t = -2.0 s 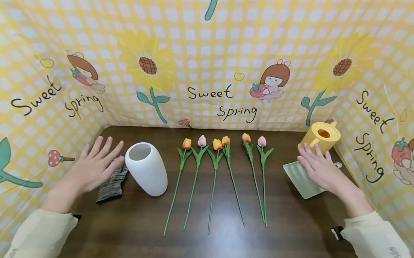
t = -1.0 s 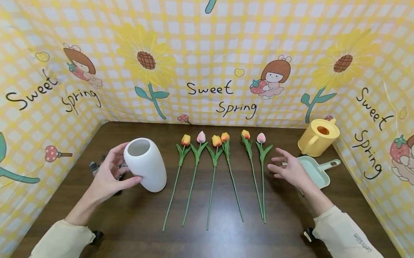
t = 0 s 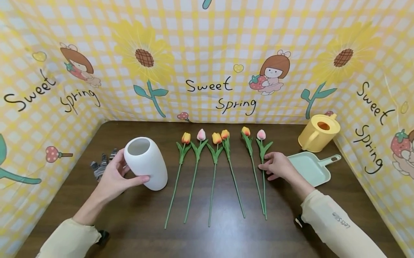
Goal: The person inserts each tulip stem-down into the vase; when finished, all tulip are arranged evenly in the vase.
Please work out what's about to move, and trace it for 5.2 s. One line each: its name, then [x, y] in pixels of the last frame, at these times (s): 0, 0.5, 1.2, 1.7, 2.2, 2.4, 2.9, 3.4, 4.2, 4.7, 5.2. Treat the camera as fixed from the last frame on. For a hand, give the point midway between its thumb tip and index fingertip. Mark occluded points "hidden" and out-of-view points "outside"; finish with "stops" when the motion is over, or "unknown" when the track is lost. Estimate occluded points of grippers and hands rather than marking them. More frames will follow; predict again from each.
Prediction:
pink tulip: [263, 162] [263, 162] [262, 163] [262, 163] [266, 159] [268, 155] [272, 136] [270, 127] [248, 105] [223, 103] [186, 100]
right hand: [253, 163] [253, 163] [253, 164] [253, 164] [256, 160] [259, 156] [260, 142] [261, 128] [234, 108] [207, 108] [172, 108]

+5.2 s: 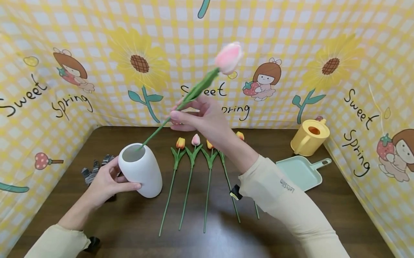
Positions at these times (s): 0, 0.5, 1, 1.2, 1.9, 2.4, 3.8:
pink tulip: [182, 105] [149, 117] [137, 125] [134, 126] [122, 128] [124, 129] [124, 150]
right hand: [168, 113] [141, 123] [131, 131] [129, 129] [118, 130] [120, 131] [121, 133]

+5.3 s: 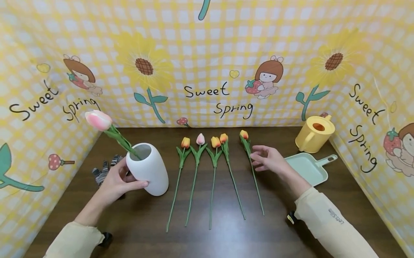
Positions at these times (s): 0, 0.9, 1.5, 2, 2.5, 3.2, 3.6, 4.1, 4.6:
yellow-orange tulip: [250, 160] [249, 160] [248, 160] [251, 158] [254, 157] [261, 151] [260, 149] [255, 146] [251, 129]
right hand: [244, 152] [241, 162] [241, 162] [243, 159] [247, 159] [254, 157] [253, 156] [249, 149] [245, 133]

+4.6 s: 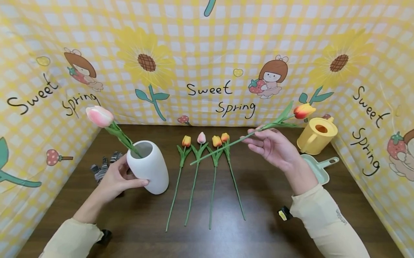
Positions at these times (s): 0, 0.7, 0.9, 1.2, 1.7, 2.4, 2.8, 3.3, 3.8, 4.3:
yellow-orange tulip: [258, 130] [232, 112] [222, 110] [211, 110] [182, 106] [146, 122] [140, 127] [135, 129] stops
right hand: [249, 133] [221, 116] [211, 114] [200, 113] [169, 113] [140, 128] [135, 132] [130, 132] stops

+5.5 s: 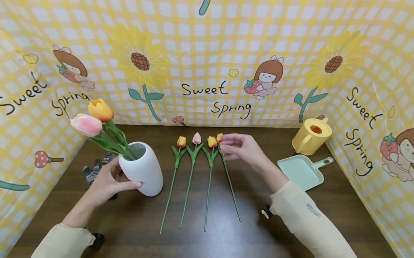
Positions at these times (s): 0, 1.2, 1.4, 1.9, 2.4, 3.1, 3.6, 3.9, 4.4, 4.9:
yellow-orange tulip: [224, 163] [224, 163] [229, 164] [229, 164] [230, 163] [233, 163] [236, 156] [240, 145] [251, 135] [260, 139]
right hand: [214, 143] [220, 163] [217, 165] [216, 167] [217, 167] [218, 167] [223, 161] [229, 151] [238, 142] [244, 141]

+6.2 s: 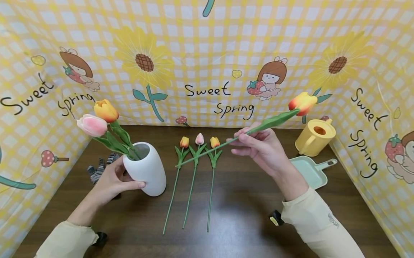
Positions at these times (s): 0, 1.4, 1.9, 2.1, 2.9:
yellow-orange tulip: [248, 133] [186, 134] [165, 142] [158, 139] [130, 144]
right hand: [235, 136] [174, 137] [153, 145] [145, 143] [129, 146]

